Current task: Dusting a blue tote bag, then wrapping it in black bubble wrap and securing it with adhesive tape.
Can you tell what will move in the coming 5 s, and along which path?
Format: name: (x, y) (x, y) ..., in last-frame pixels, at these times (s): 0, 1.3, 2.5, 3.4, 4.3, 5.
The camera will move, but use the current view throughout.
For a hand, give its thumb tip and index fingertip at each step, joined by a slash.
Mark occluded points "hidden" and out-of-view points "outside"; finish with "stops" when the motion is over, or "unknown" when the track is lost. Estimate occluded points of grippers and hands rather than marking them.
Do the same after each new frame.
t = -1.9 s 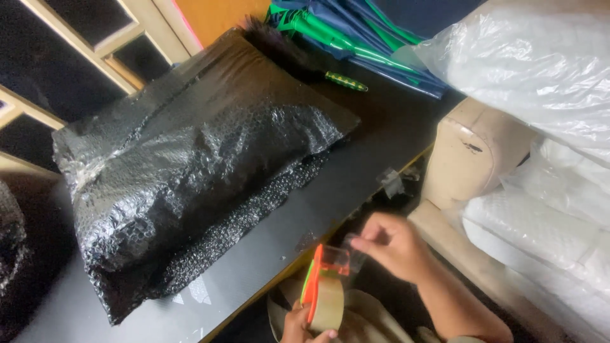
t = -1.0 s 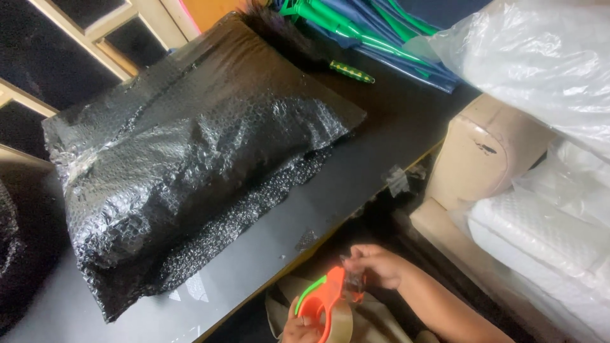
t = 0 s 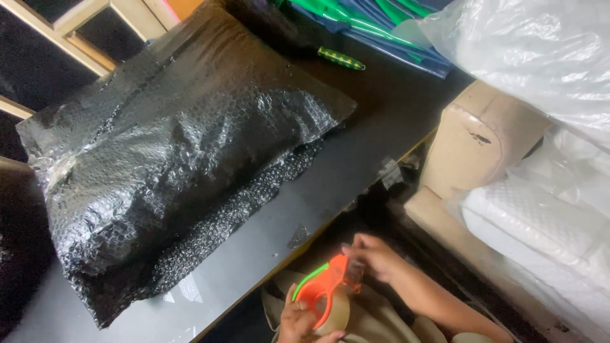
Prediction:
orange and green tape dispenser: (326, 293) (308, 289) (269, 295) (271, 297) (261, 319) (281, 288)
clear tape strip: (354, 262) (357, 184) stops
clear tape strip: hidden hidden hidden (279, 270) (308, 249) (341, 214)
left hand: (343, 335)/(319, 320) (321, 331)/(313, 330) (296, 328)/(271, 333) (286, 342)/(269, 331) (279, 266)/(283, 260) (286, 336)/(257, 314)
right hand: (344, 249)/(360, 250) (357, 185)/(364, 167) (275, 273)/(277, 266) (277, 266)/(284, 266) (309, 255)/(317, 252) (336, 209)/(324, 178)

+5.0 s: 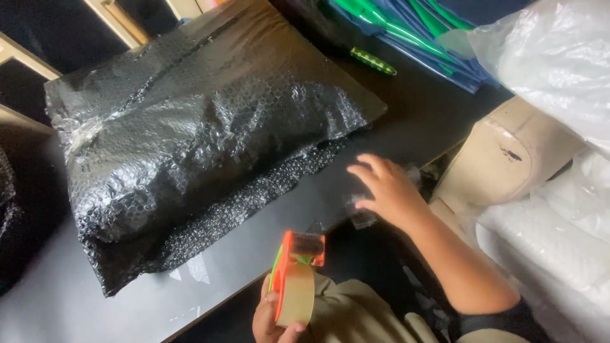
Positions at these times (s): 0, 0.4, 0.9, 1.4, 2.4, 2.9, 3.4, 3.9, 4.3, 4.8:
orange and green tape dispenser: (296, 276) (294, 274) (288, 273) (289, 278) (292, 307) (275, 306) (267, 288) (260, 276) (258, 281) (258, 281)
clear tape strip: hidden hidden hidden hidden (313, 270) (333, 265) (340, 230) (330, 229) (321, 228) (321, 228)
left hand: (298, 324)/(271, 299) (313, 317)/(296, 310) (312, 309)/(289, 309) (301, 321)/(288, 305) (270, 330)/(258, 299) (259, 330)/(267, 297) (277, 328)/(247, 313) (282, 315)/(262, 292) (287, 316)/(265, 302) (288, 312)/(267, 306)
right hand: (356, 207)/(348, 175) (312, 256)/(316, 241) (302, 253)/(309, 252) (297, 273)/(312, 272) (304, 261)/(319, 255) (328, 266)/(344, 269) (336, 226)/(336, 222) (298, 237)/(296, 218) (265, 257)/(265, 247) (260, 265)/(264, 266)

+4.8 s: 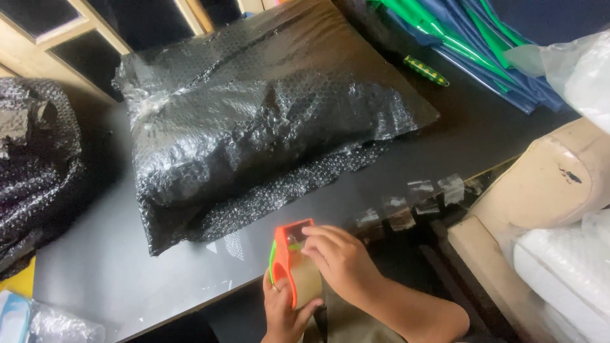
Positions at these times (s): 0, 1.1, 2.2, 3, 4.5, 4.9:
orange and green tape dispenser: (295, 266) (313, 286) (265, 289) (279, 272) (266, 276) (266, 299)
clear tape strip: hidden (336, 229) (338, 242) hidden hidden (337, 236)
clear tape strip: hidden hidden hidden hidden (293, 256) (298, 228)
left hand: (322, 301)/(301, 291) (297, 303)/(299, 290) (271, 335)/(258, 312) (300, 314)/(277, 295) (292, 312)/(259, 288) (243, 313)/(251, 295)
right hand: (307, 248)/(311, 249) (336, 216)/(354, 216) (336, 241)/(345, 234) (308, 249)/(308, 222) (299, 248)/(312, 254) (299, 210)/(316, 214)

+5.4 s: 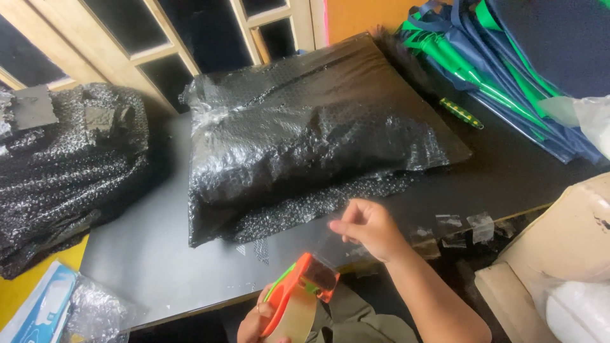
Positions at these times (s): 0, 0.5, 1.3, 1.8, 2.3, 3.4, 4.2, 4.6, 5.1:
orange and green tape dispenser: (298, 299) (299, 307) (296, 306) (142, 280) (133, 270) (148, 252) stops
black bubble-wrapped package: (313, 136) (313, 136) (313, 136) (313, 136) (313, 136) (309, 128) (314, 128) (316, 128) (317, 121)
clear tape strip: (330, 244) (328, 271) (330, 273) (343, 265) (329, 278) (330, 265) stops
left hand: (284, 333)/(273, 302) (272, 318)/(274, 306) (270, 324)/(264, 320) (168, 295)/(153, 322) (161, 263)/(147, 282) (302, 195)/(307, 186) (305, 197)/(304, 191) (305, 196)/(303, 191) (316, 170)/(316, 167)
right hand: (333, 225)/(349, 231) (327, 260)/(342, 263) (320, 260)/(339, 262) (343, 265)/(355, 263) (323, 272)/(334, 267) (338, 205)/(336, 176) (335, 182)/(336, 177) (333, 168)/(341, 174) (336, 164)/(342, 135)

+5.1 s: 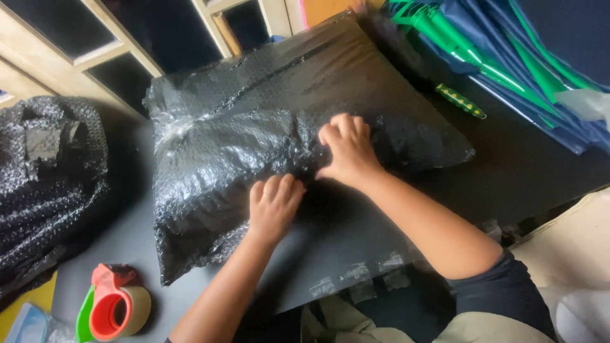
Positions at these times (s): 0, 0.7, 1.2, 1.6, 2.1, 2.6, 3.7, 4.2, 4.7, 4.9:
black bubble-wrapped package: (295, 135) (293, 144) (287, 146) (285, 145) (280, 141) (282, 141) (282, 151) (286, 146) (285, 142) (289, 139)
clear tape strip: (491, 230) (491, 230) (488, 236) (404, 232) (306, 164) (306, 166) (323, 167) stops
left hand: (300, 189)/(300, 185) (301, 187)/(308, 191) (303, 189)/(306, 189) (300, 192)/(305, 186) (298, 190)/(304, 185) (294, 188)/(299, 182) (175, 237)/(144, 230) (219, 287)/(196, 259) (254, 284)/(235, 265) (260, 267)/(251, 245)
right hand: (323, 176)/(328, 144) (515, 247)/(520, 240) (495, 245)/(492, 246) (411, 240)/(413, 236) (308, 172)/(317, 181) (316, 182)/(315, 179) (341, 200)/(332, 194) (271, 240)/(255, 244) (256, 254)/(267, 264) (257, 267)/(272, 272)

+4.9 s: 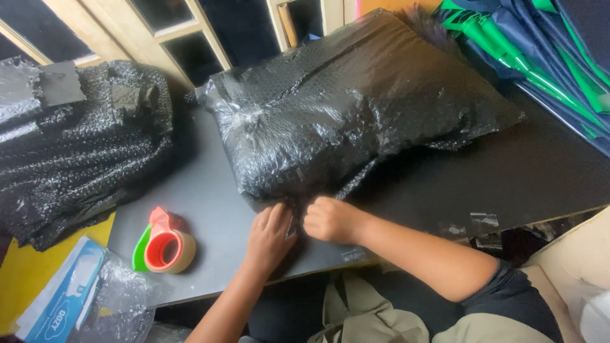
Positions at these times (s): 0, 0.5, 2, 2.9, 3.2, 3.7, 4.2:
black bubble-wrapped package: (343, 113) (344, 111) (348, 116) (345, 103) (343, 102) (346, 101) (325, 118)
clear tape strip: (486, 230) (486, 230) (493, 229) (253, 181) (262, 186) (262, 181) (230, 174)
left hand: (295, 232)/(290, 210) (285, 214)/(285, 208) (262, 205)/(262, 201) (265, 203)/(262, 197) (264, 202)/(262, 196) (269, 207)/(262, 197) (251, 199)/(244, 192)
right hand: (301, 222)/(313, 229) (288, 188)/(287, 189) (497, 241)/(504, 241) (253, 182)/(264, 186) (261, 198)/(274, 198) (273, 196)/(264, 185) (455, 165)/(458, 148)

